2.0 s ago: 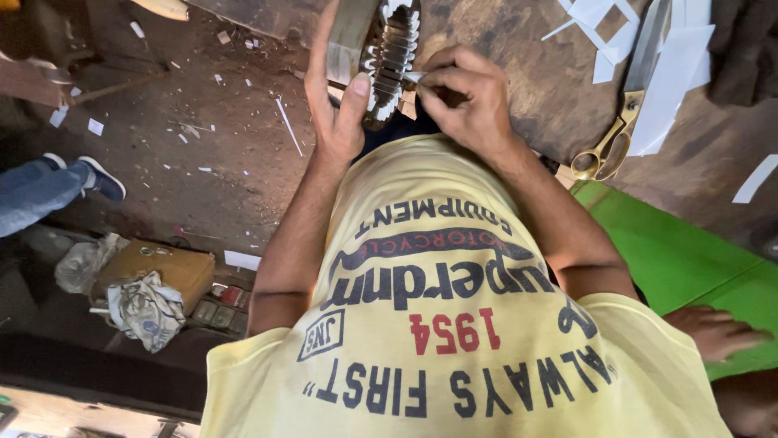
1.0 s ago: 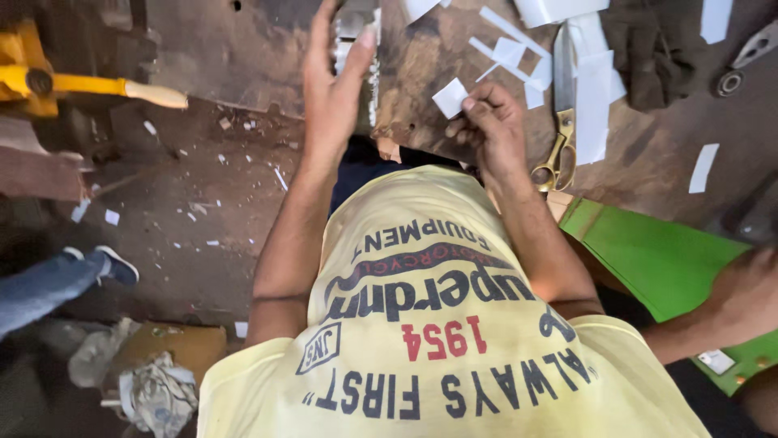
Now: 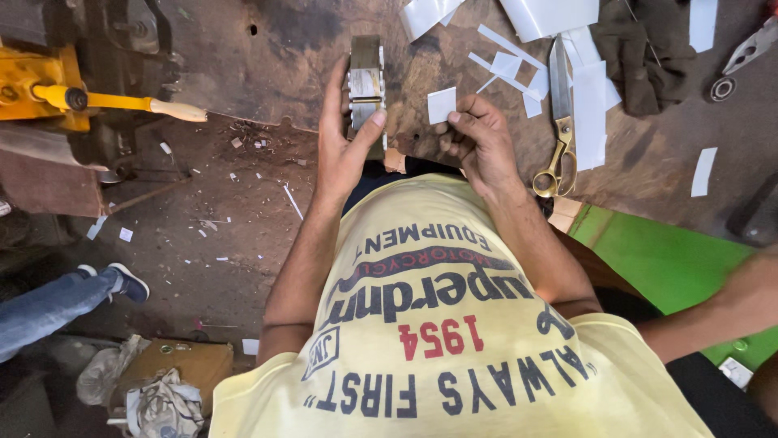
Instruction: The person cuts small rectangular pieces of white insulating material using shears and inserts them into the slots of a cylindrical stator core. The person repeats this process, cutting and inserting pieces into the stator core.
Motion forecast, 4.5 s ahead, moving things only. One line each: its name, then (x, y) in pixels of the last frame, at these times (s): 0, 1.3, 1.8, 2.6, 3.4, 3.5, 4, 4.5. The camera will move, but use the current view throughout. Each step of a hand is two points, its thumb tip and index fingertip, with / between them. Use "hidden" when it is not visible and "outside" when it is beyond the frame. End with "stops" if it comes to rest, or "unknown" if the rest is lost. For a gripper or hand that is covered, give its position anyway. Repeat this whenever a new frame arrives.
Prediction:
cylindrical metal stator core: (367, 91) (360, 58) (377, 17) stops
brass-handled shears: (563, 127) (563, 127) (563, 127) (563, 111) (474, 131) (476, 133) (468, 141) (471, 148)
small white insulation piece: (441, 105) (437, 105) (421, 127) (467, 71) (452, 37) (454, 38) (445, 49) (444, 56)
left hand: (382, 115)/(342, 60) (384, 106)/(322, 24) (426, 139)/(420, 98) (462, 83)/(467, 39) (451, 54)/(447, 5) (451, 58)/(446, 10) (443, 65)/(436, 22) (441, 73)/(436, 29)
right hand: (454, 115)/(455, 117) (448, 114)/(449, 117) (441, 143)/(438, 137) (555, 171)/(573, 151) (462, 201)/(483, 163) (460, 202)/(484, 161) (449, 191)/(473, 166) (451, 192)/(476, 171)

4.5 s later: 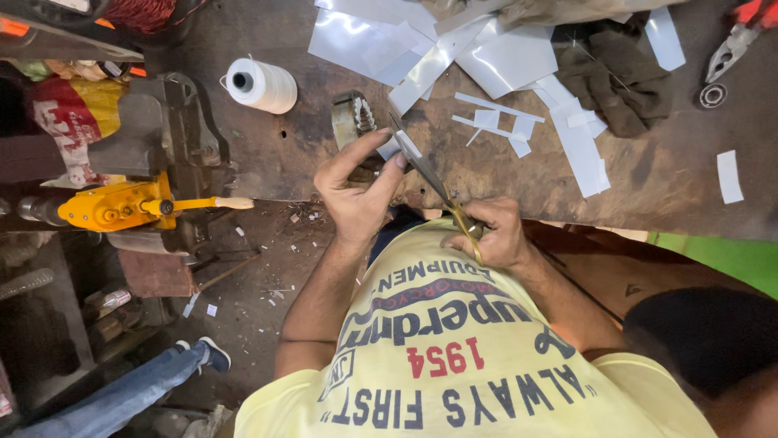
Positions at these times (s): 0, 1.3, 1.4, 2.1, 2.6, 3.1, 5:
cylindrical metal stator core: (354, 124) (354, 124) (354, 124) (354, 124) (354, 124) (366, 158) (367, 160)
brass-handled shears: (452, 207) (495, 133) (486, 129) (478, 134) stops
small white insulation piece: (397, 147) (408, 190) (408, 193) (407, 209) (419, 200) (420, 156) (429, 164)
left hand: (399, 158)/(385, 132) (396, 187)/(394, 184) (398, 203)/(398, 201) (396, 217)/(394, 211) (407, 205)/(405, 203) (372, 151)/(341, 122) (395, 152)/(380, 144)
right hand: (442, 245)/(463, 225) (499, 178)/(512, 165) (481, 185)/(484, 161) (407, 217)/(411, 206) (429, 205)/(432, 199) (429, 158)/(430, 153) (436, 163)/(438, 159)

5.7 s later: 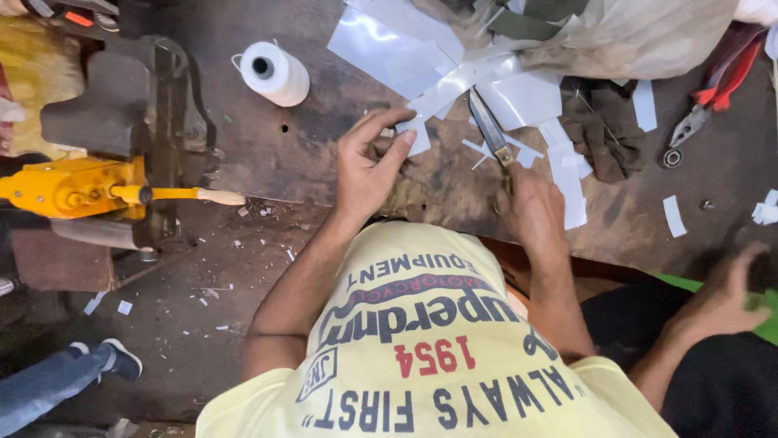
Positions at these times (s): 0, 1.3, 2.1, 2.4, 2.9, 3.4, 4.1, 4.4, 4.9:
cylindrical metal stator core: hidden (383, 147) (383, 147) (383, 147) (383, 147) (383, 147) (383, 147) (383, 147) (370, 166)
brass-handled shears: (503, 153) (464, 186) (460, 187) (461, 188) (455, 162) (460, 134) stops
small white insulation piece: (415, 135) (414, 104) (410, 118) (411, 122) (406, 126) (419, 178) (422, 191) (428, 170) (395, 185)
left hand: (412, 137)/(413, 114) (422, 121)/(412, 86) (415, 134)/(405, 100) (417, 135)/(407, 103) (404, 128)/(401, 105) (409, 186)/(409, 183) (409, 197)/(409, 193) (417, 183)/(381, 133) (353, 163)/(340, 132)
right hand: (494, 190)/(503, 170) (449, 238)/(469, 204) (441, 227)/(466, 208) (444, 223)/(467, 210) (455, 193)/(465, 187) (444, 205)/(437, 164) (424, 204)/(430, 192) (437, 173)/(440, 169) (400, 185)/(401, 182)

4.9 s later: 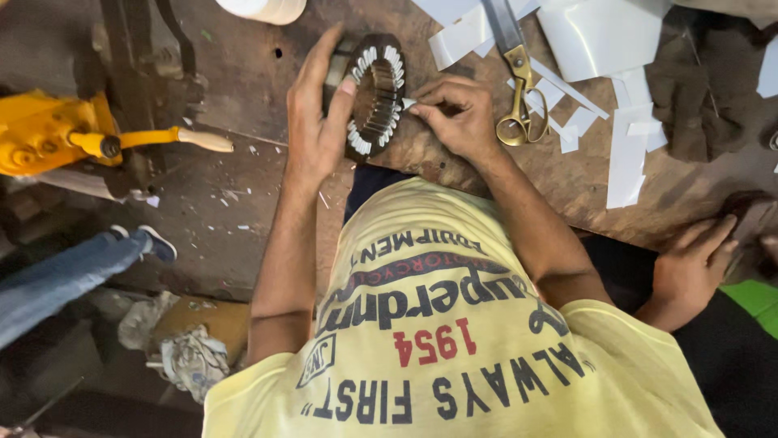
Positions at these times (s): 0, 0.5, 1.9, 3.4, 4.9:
cylindrical metal stator core: (368, 97) (358, 104) (389, 76) (367, 77) (367, 77)
brass-handled shears: (518, 62) (518, 62) (518, 62) (462, 141) (454, 121)
small white insulation piece: (408, 105) (407, 104) (436, 97) (335, 47) (345, 72)
left hand: (349, 80)/(332, 26) (352, 85)/(342, 44) (396, 95)/(373, 39) (344, 65)/(327, 6) (350, 87)/(341, 55)
right hand: (415, 106)/(417, 103) (413, 104)/(420, 107) (443, 101)/(444, 94) (462, 183)/(464, 162) (443, 144)/(458, 126)

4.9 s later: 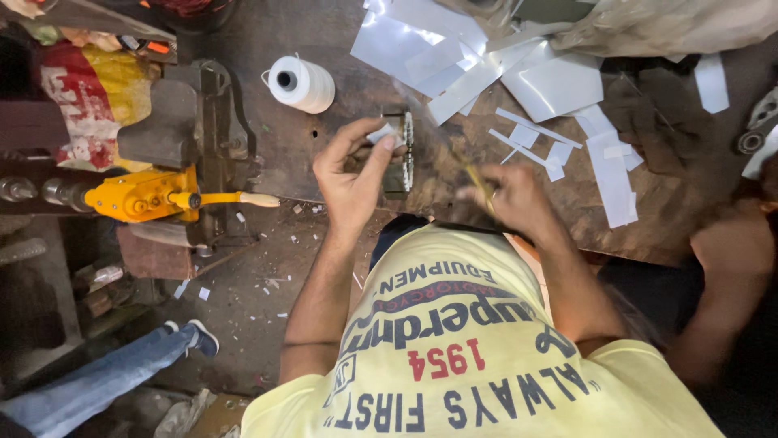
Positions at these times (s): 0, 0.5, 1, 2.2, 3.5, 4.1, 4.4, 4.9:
cylindrical metal stator core: (396, 156) (396, 156) (396, 156) (380, 195) (387, 190) (388, 191) (394, 177) (447, 165)
brass-handled shears: (464, 165) (443, 155) stops
small white insulation piece: (385, 135) (440, 217) (439, 201) (414, 199) (411, 194) hidden hidden hidden
left hand: (389, 144)/(382, 125) (435, 224)/(428, 220) (427, 211)/(426, 197) (365, 186)/(356, 154) (375, 182)/(371, 172) (378, 184)/(374, 175) (385, 190)/(375, 161) (400, 202)/(373, 169)
right hand: (460, 193)/(470, 180) (445, 233)/(440, 204) (441, 212)/(447, 203) (422, 201)/(424, 198) (421, 201)/(417, 193) (421, 194)/(419, 173) (425, 192)/(424, 173) (455, 203)/(471, 176)

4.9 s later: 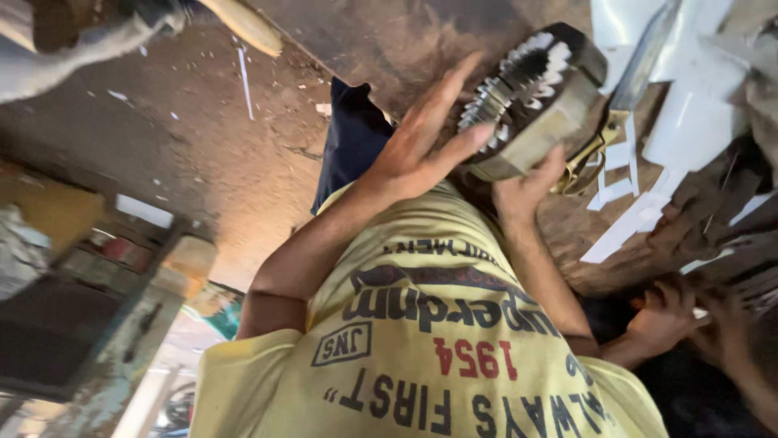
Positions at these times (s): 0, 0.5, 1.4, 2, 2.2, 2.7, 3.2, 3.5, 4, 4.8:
cylindrical metal stator core: (535, 102) (541, 116) (518, 125) (533, 128) (541, 136) (560, 115) (590, 138) (697, 170) stops
brass-handled shears: (614, 122) (614, 122) (614, 122) (614, 122) (614, 122) (614, 122) (614, 122) (614, 122) (614, 122) (655, 66)
small white insulation piece: hidden hidden hidden hidden hidden hidden hidden (459, 106) (567, 192) (598, 173)
left hand: (490, 135)/(475, 54) (488, 91)/(497, 58) (437, 107)/(443, 70) (432, 94)/(437, 77) (446, 99)/(450, 90) (456, 46)/(461, 37) (475, 42)/(483, 24) (448, 98)/(456, 76) (559, 184)/(584, 166) (598, 173)/(617, 148)
right hand: (498, 143)/(533, 124) (497, 169)/(518, 150) (500, 130)/(537, 109) (494, 124)/(519, 109) (491, 122)/(519, 105) (494, 130)/(523, 108) (509, 149)/(548, 111) (551, 181)/(567, 158) (563, 196)/(578, 186) (613, 119)/(641, 103)

